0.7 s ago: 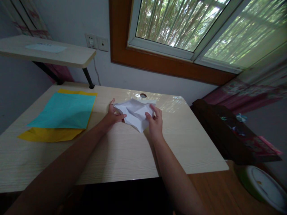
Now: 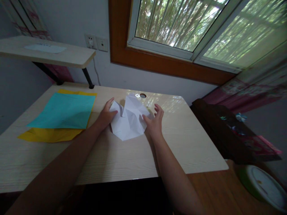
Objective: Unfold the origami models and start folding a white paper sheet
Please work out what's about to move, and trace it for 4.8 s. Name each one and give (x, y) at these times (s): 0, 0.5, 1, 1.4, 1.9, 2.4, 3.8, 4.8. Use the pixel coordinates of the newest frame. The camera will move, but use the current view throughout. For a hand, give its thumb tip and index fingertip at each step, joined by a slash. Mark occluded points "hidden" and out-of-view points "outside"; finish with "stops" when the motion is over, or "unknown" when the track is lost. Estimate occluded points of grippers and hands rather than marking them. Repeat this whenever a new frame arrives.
creased white paper sheet: (128, 119) (128, 121) (127, 121) (128, 126) (129, 128) (132, 120) (130, 121) (130, 121)
left hand: (117, 112)/(113, 98) (117, 108)/(116, 101) (115, 106)/(113, 101) (118, 109)/(118, 105) (120, 111)/(120, 103) (114, 106)/(113, 99) (112, 107)/(113, 103) (113, 107)/(113, 102)
right hand: (144, 116)/(154, 104) (144, 114)/(146, 120) (145, 114)/(146, 121) (141, 118)/(142, 116) (146, 115)/(147, 119) (155, 111)/(155, 116) (148, 118)/(150, 112) (147, 118)/(149, 112)

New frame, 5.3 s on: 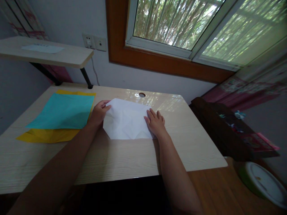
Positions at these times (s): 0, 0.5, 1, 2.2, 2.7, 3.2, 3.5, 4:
creased white paper sheet: (129, 120) (129, 120) (129, 120) (132, 120) (138, 119) (139, 118) stops
left hand: (112, 106)/(111, 102) (111, 106)/(111, 101) (109, 103)/(109, 103) (104, 101)/(102, 99) (121, 117)/(126, 116) (125, 128)/(128, 123) (124, 133)/(126, 127) (125, 125)/(122, 126)
right hand: (146, 117)/(148, 111) (146, 117)/(148, 111) (146, 117)/(148, 111) (150, 116)/(151, 111) (157, 117)/(154, 110) stops

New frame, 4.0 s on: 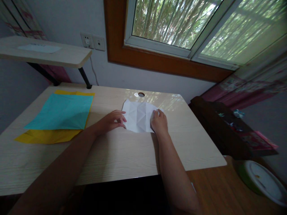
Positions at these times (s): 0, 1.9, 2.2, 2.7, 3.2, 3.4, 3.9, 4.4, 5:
creased white paper sheet: (140, 117) (131, 103) (134, 103) (131, 111) (131, 118) (132, 119) (130, 123) stops
right hand: (156, 117)/(155, 111) (152, 110)/(151, 111) (157, 107)/(155, 110) (154, 114)/(159, 108) (140, 116)/(140, 109) (134, 120)/(135, 112) (131, 122)/(129, 113) (141, 118)/(144, 109) (151, 120)/(152, 112)

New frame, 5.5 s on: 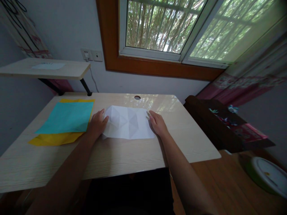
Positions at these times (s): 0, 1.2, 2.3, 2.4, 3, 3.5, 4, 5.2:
left hand: (107, 116)/(105, 110) (116, 123)/(120, 117) (123, 117)/(118, 109) (122, 117)/(118, 109) (130, 132)/(135, 123) (124, 124)/(123, 115) unknown
right hand: (150, 117)/(149, 112) (135, 125)/(133, 123) (136, 117)/(133, 109) (130, 119)/(128, 112) (137, 119)/(137, 111) (141, 119)/(141, 112) (147, 112)/(146, 105) (148, 116)/(149, 110)

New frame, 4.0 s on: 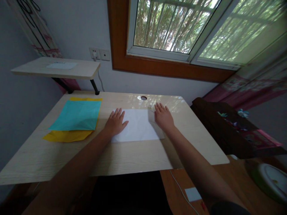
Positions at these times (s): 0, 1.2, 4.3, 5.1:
creased white paper sheet: (136, 125) (135, 125) (78, 113) (76, 113)
right hand: (154, 113)/(153, 106) (154, 117)/(156, 111) (156, 117)/(154, 115) (156, 118)/(153, 116)

